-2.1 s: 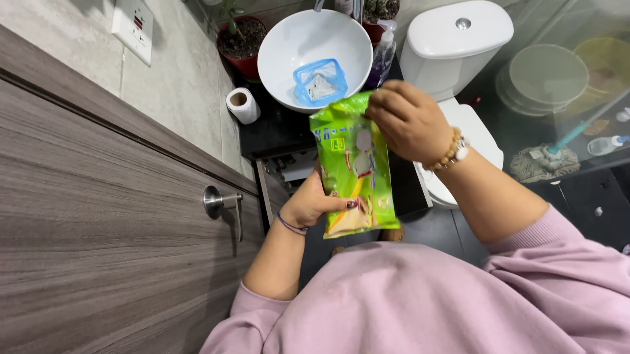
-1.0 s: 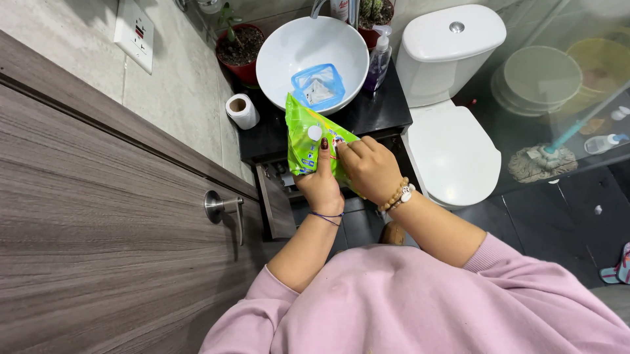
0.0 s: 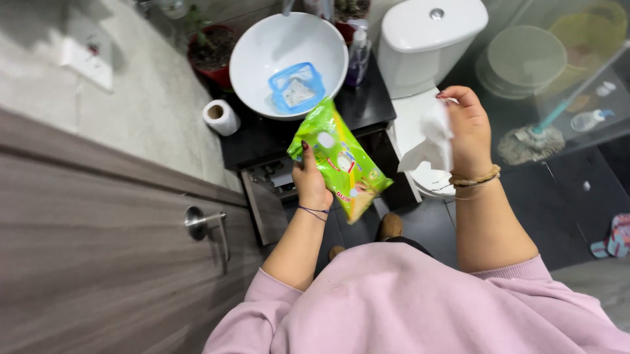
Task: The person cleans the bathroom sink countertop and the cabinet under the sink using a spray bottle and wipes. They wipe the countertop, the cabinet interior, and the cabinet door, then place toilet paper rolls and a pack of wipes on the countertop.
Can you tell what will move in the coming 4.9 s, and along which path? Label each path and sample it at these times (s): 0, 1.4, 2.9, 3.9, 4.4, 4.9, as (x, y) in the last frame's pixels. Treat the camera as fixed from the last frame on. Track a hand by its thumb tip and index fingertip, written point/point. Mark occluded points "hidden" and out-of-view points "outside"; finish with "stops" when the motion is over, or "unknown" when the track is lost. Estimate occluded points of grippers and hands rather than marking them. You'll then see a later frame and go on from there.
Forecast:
green pack of wipes: (340, 160) (443, 141) stops
white wet wipe: (431, 140) (450, 95) (366, 106) (396, 83) (371, 42) (365, 54)
clear pump bottle of purple soap: (357, 57) (357, 57) (357, 57) (364, 40) (399, 59) (379, 61)
left hand: (305, 145)/(312, 141) (443, 97)/(431, 86) (343, 160)/(341, 141) (385, 25)/(356, 16) (415, 42)/(412, 26) (392, 35)/(389, 21)
right hand: (446, 104)/(444, 103) (451, 90)/(444, 79) (359, 108)/(365, 90) (374, 100)/(376, 85) (353, 59)/(360, 40) (345, 65)/(348, 49)

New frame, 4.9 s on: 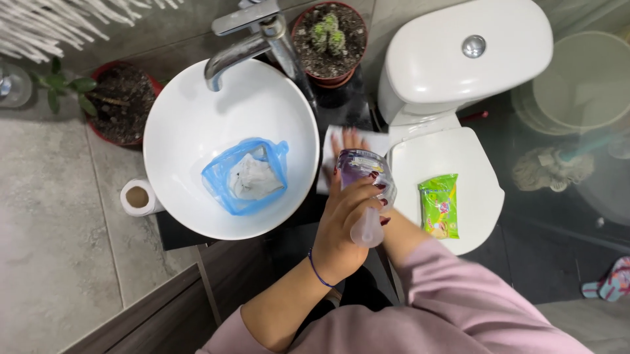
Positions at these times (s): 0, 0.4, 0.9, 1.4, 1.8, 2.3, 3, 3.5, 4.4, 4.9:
white wet wipe: (350, 152) (304, 214) (381, 159) (373, 162) (376, 147) (356, 59) (388, 208) (358, 210) (368, 198) (247, 226)
clear pump bottle of purple soap: (366, 189) (368, 161) (370, 125) (347, 150) (351, 145) (357, 152) (350, 134) stops
left hand: (384, 218)/(381, 205) (369, 171)/(368, 147) (377, 143)/(353, 109) (380, 229)/(353, 198) (376, 155)/(349, 129) (372, 154)/(360, 133) (370, 168)/(337, 141) (277, 297)/(246, 279) outside/(213, 343) outside
right hand: (320, 167)/(327, 139) (307, 208)/(307, 187) (380, 163)/(386, 138) (374, 158)/(377, 130) (374, 141)/(372, 113) (357, 46)/(356, 27) (389, 200)/(391, 182) (361, 209)/(391, 217) (352, 202)/(353, 202) (250, 222)/(258, 228)

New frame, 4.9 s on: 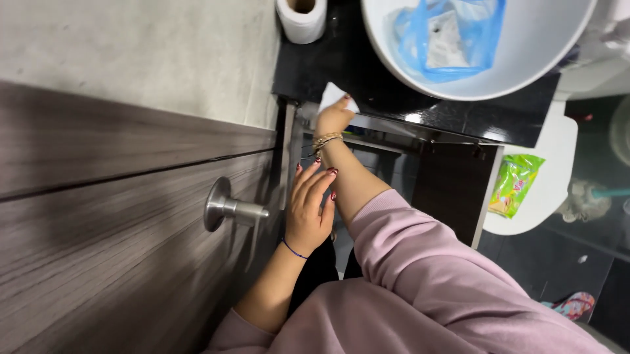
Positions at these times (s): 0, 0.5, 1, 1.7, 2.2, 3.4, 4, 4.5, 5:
white wet wipe: (337, 99) (351, 114) (474, 101) (358, 25) (313, 9) outside (300, 48) (294, 34) (350, 58)
white toilet paper roll: (302, 15) (302, 15) outside (336, 70) (299, 100) (303, 91) (309, 98) (308, 99) (299, 106)
left hand: (330, 192)/(333, 172) (309, 176)/(307, 154) (328, 32)/outside (336, 93)/(331, 85) (297, 126)/(291, 115) (296, 120)/(290, 109) (300, 122)/(297, 114) (305, 129)/(302, 120) (303, 130)/(298, 120)
right hand: (351, 95)/(342, 109) (352, 119)/(353, 106) (450, 88)/(480, 68) (348, 51)/(377, 29) (295, 20)/outside outside (292, 56)/(293, 25) (276, 52)/(275, 17) (342, 52)/(360, 26)

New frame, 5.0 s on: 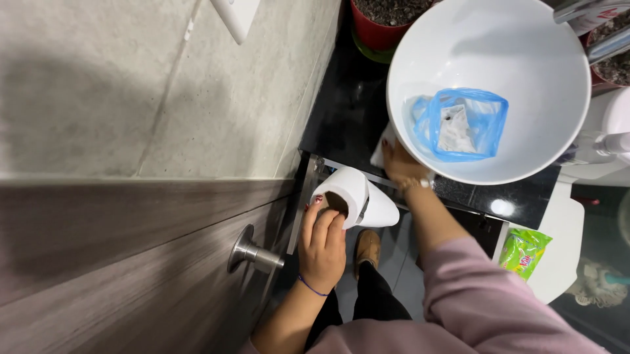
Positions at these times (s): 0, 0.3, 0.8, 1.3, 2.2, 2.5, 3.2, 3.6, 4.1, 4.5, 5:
white wet wipe: (387, 148) (371, 83) (388, 152) (495, 204) (389, 153) (389, 114) (524, 202) (623, 268) (496, 286) (494, 264) (456, 216)
white toilet paper roll: (341, 197) (341, 193) (354, 172) (370, 94) (349, 100) stops
left hand: (343, 224)/(341, 214) (341, 222)/(340, 210) (356, 200)/(356, 189) (373, 113)/(375, 104) (368, 171)/(367, 149) (362, 178)/(365, 158) (392, 216)/(405, 200) (455, 280)/(459, 250) (430, 264)/(463, 272) (441, 269)/(460, 267) (349, 247)/(354, 235)
right hand: (381, 143)/(400, 122) (362, 85)/(389, 62) (389, 146)/(398, 125) (531, 183)/(517, 165) (436, 152)/(421, 132) (424, 139)/(410, 122) (550, 191)/(537, 167) outside (535, 302)/(506, 261) (514, 279)/(506, 260) (454, 229)/(458, 207)

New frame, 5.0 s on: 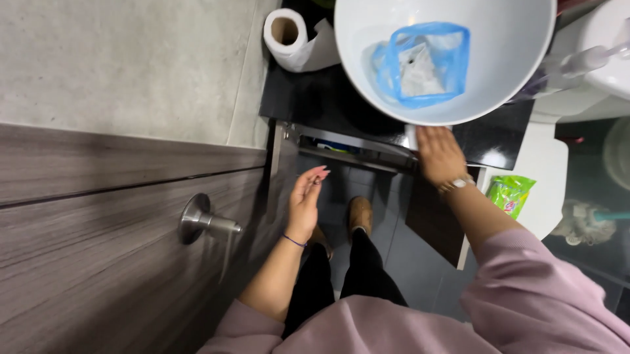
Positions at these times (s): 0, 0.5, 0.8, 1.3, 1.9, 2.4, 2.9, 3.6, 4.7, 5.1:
white wet wipe: (421, 136) (268, 93) (278, 91) (469, 151) (378, 122) (384, 165) (417, 167) (358, 122) (307, 120) (413, 160)
left hand: (317, 181)/(321, 170) (302, 190)/(307, 184) (299, 189)/(303, 184) (295, 179)/(280, 156) (285, 138)/(279, 114) (273, 141)/(271, 126) (277, 165)/(262, 151) (271, 163)/(264, 149) (281, 163)/(272, 152) (276, 159)/(267, 150)
right hand: (422, 150)/(421, 127) (268, 109)/(261, 82) (279, 109)/(274, 82) (446, 160)/(474, 134) (352, 128)/(368, 121) (357, 168)/(388, 158) (440, 184)/(437, 161) (346, 100)/(364, 111) (304, 132)/(296, 120) (404, 161)/(403, 157)

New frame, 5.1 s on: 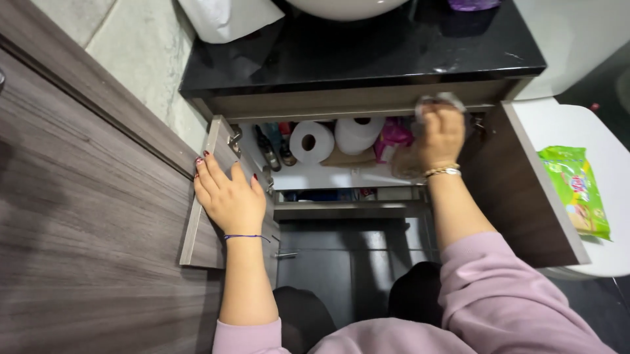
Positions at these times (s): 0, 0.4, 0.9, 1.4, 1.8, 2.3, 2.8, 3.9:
white wet wipe: (439, 107) (342, 112) (226, 128) (218, 111) (271, 105) (468, 97) (400, 93) (499, 29)
left hand: (253, 179)/(235, 166) (255, 182)/(234, 165) (249, 187)/(233, 176) (247, 185)/(230, 173) (243, 190)/(230, 179) (247, 148)/(213, 102) (243, 138)/(224, 90) (248, 140)/(223, 99)
right hand: (429, 121)/(423, 111) (343, 128)/(332, 118) (238, 130)/(219, 107) (227, 107)/(215, 102) (280, 99)/(270, 91) (469, 90)/(469, 87) (405, 89)/(398, 78) (478, 50)/(490, 31)

